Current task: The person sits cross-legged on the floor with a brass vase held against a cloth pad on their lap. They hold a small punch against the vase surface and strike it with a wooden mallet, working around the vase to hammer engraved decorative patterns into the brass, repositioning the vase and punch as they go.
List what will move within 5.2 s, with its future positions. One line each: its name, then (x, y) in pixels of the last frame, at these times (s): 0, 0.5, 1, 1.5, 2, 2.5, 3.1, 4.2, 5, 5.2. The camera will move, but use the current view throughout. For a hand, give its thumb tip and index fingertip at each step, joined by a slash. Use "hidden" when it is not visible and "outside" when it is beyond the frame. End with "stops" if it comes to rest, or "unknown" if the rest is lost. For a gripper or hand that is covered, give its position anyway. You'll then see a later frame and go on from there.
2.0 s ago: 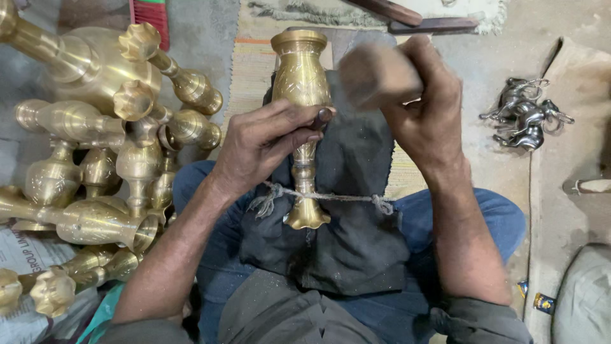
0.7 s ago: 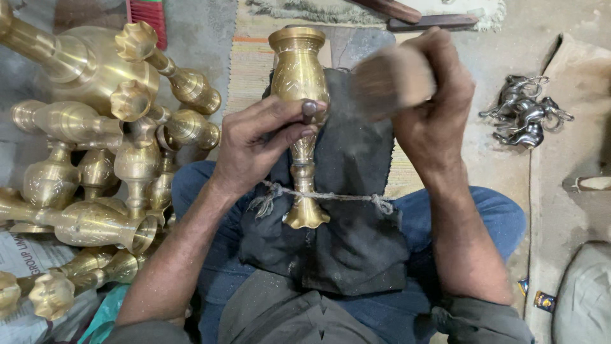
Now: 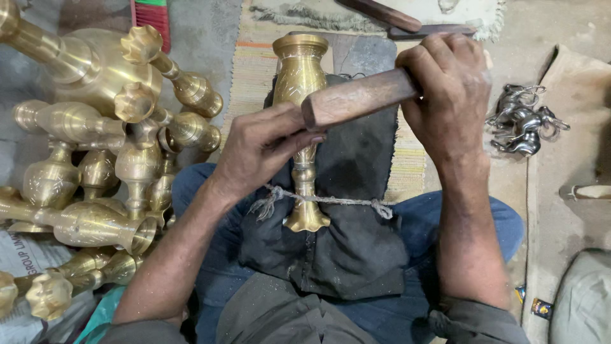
wooden mallet: (387, 90) (380, 104) (319, 78) (356, 63) (385, 81) (377, 91) (379, 84) (384, 77) (374, 102) (372, 96)
small metal punch: (313, 131) (287, 124) (262, 118) (326, 128) (326, 125) (327, 124) (325, 125) (323, 128) (321, 135) (321, 130)
left hand: (316, 145)/(320, 121) (303, 144)/(308, 121) (275, 131)/(266, 105) (323, 150)/(322, 119) (324, 153)/(325, 121) (324, 150)/(324, 122) (320, 152)/(321, 120) (319, 153)/(316, 124) (320, 155)/(320, 136) (320, 151)/(320, 122)
right hand: (408, 81)/(407, 69) (401, 93)/(399, 79) (301, 124)/(339, 31) (335, 104)/(353, 68) (374, 90)/(389, 61) (376, 91)/(394, 79) (376, 101)/(390, 76) (377, 99)/(396, 83) (382, 107)/(387, 87) (381, 104)/(393, 83)

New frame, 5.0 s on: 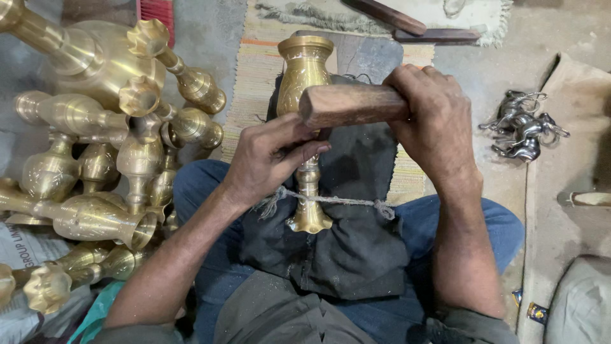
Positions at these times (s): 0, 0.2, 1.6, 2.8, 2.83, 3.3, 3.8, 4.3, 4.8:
wooden mallet: (377, 104) (375, 98) (381, 103) (382, 102) (388, 92) (351, 78) (340, 66) (385, 85) (379, 96)
small metal punch: (324, 135) (324, 129) (319, 132) (315, 129) (317, 120) (295, 117) (316, 128) stops
left hand: (322, 154)/(323, 136) (322, 151)/(323, 122) (320, 151)/(319, 129) (318, 145)/(317, 123) (318, 145)/(317, 120) (305, 136)/(298, 109) (323, 148)/(316, 119) (323, 149)/(318, 126) (321, 148)/(313, 125)
right hand: (385, 109)/(390, 89) (384, 106)/(397, 86) (394, 111)/(402, 94) (403, 108)/(412, 92) (398, 104)/(412, 87) (354, 101)/(370, 63) (330, 108)/(343, 51) (390, 89)/(398, 58) (391, 98)/(402, 81)

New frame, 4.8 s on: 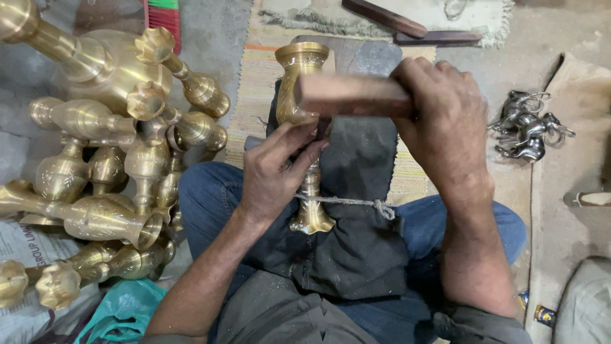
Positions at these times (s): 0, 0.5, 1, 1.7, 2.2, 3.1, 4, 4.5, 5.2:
wooden mallet: (380, 97) (379, 84) (369, 103) (372, 95) (376, 81) (374, 109) (368, 90) (326, 79) (390, 90)
small metal punch: (323, 127) (319, 126) (317, 133) (316, 128) (315, 128) (313, 138) (300, 116) (275, 123) (317, 126)
left hand: (324, 149)/(315, 127) (321, 149)/(312, 123) (322, 148)/(313, 132) (319, 150)/(313, 123) (320, 154)/(313, 126) (319, 151)/(313, 133) (312, 139)/(301, 111) (292, 133)/(280, 106) (322, 139)/(315, 118)
right hand: (393, 100)/(403, 82) (378, 102)/(397, 79) (390, 105)/(396, 85) (373, 101)/(394, 86) (380, 110)/(400, 90) (383, 102)/(391, 89) (379, 96)/(393, 81) (312, 128)/(327, 35) (406, 81)/(409, 61)

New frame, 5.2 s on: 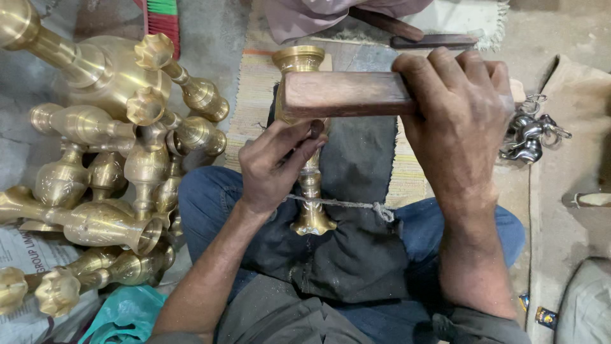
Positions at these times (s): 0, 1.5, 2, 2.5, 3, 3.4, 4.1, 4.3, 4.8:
wooden mallet: (387, 94) (383, 74) (379, 104) (373, 94) (375, 104) (376, 109) (413, 64) (393, 67) (368, 107)
right hand: (403, 84)/(405, 65) (380, 104)/(399, 79) (396, 96)/(398, 80) (389, 93)/(400, 76) (397, 93)/(401, 83) (391, 104)/(398, 88) (369, 97)/(389, 94) (373, 98)/(395, 81) (388, 105)/(389, 93)

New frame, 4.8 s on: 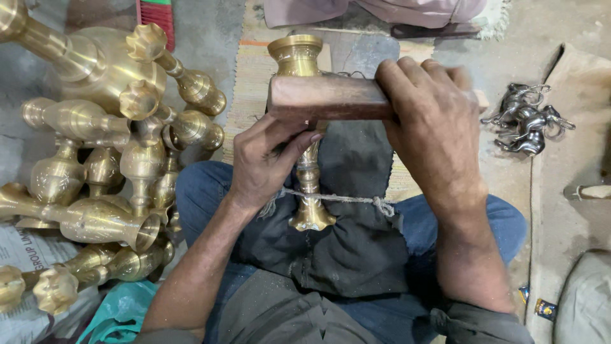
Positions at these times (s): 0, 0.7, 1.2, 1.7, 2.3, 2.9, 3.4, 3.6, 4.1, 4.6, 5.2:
wooden mallet: (368, 99) (373, 97) (370, 78) (410, 60) (374, 94) (378, 103) (371, 84) (373, 83) (373, 93) (379, 75) (363, 94)
right hand: (389, 97)/(389, 85) (393, 89)/(394, 76) (368, 91)/(390, 73) (380, 89)/(408, 53) (394, 91)/(395, 72) (391, 100)/(392, 82) (378, 88)/(387, 66) (391, 78)/(395, 63) (391, 89)/(391, 68) (369, 93)/(392, 67) (382, 90)/(395, 74)

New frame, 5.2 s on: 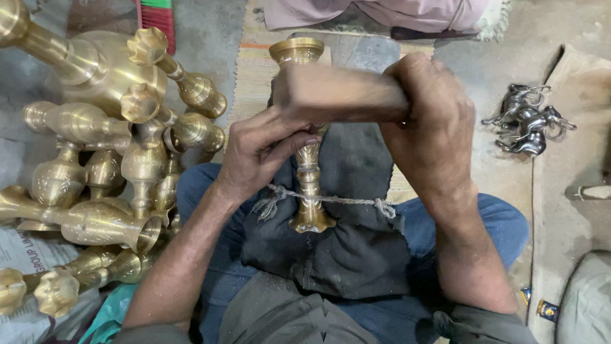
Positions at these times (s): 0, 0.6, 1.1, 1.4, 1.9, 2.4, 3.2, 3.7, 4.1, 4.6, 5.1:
wooden mallet: (363, 96) (416, 57) (380, 88) (369, 96) (327, 64) (366, 76) (380, 76) (394, 65) (384, 68) (386, 68) (389, 63)
small metal punch: (315, 128) (323, 117) (304, 123) (312, 128) (278, 126) (325, 124) stops
left hand: (309, 144)/(312, 124) (317, 141)/(321, 114) (305, 143)/(308, 119) (311, 144)/(309, 123) (291, 142)/(284, 115) (328, 146)/(323, 115) (325, 149)/(321, 125) (321, 148)/(321, 115) (325, 148)/(321, 121) (320, 146)/(319, 116) (324, 150)/(321, 120)
right hand: (382, 92)/(395, 76) (376, 89)/(397, 69) (379, 94)/(398, 74) (388, 101)/(398, 84) (307, 120)/(319, 33) (378, 95)/(382, 60) (380, 97)/(398, 76) (377, 93)/(396, 76) (384, 95)/(403, 74) (381, 94)/(398, 74) (379, 97)/(406, 85)

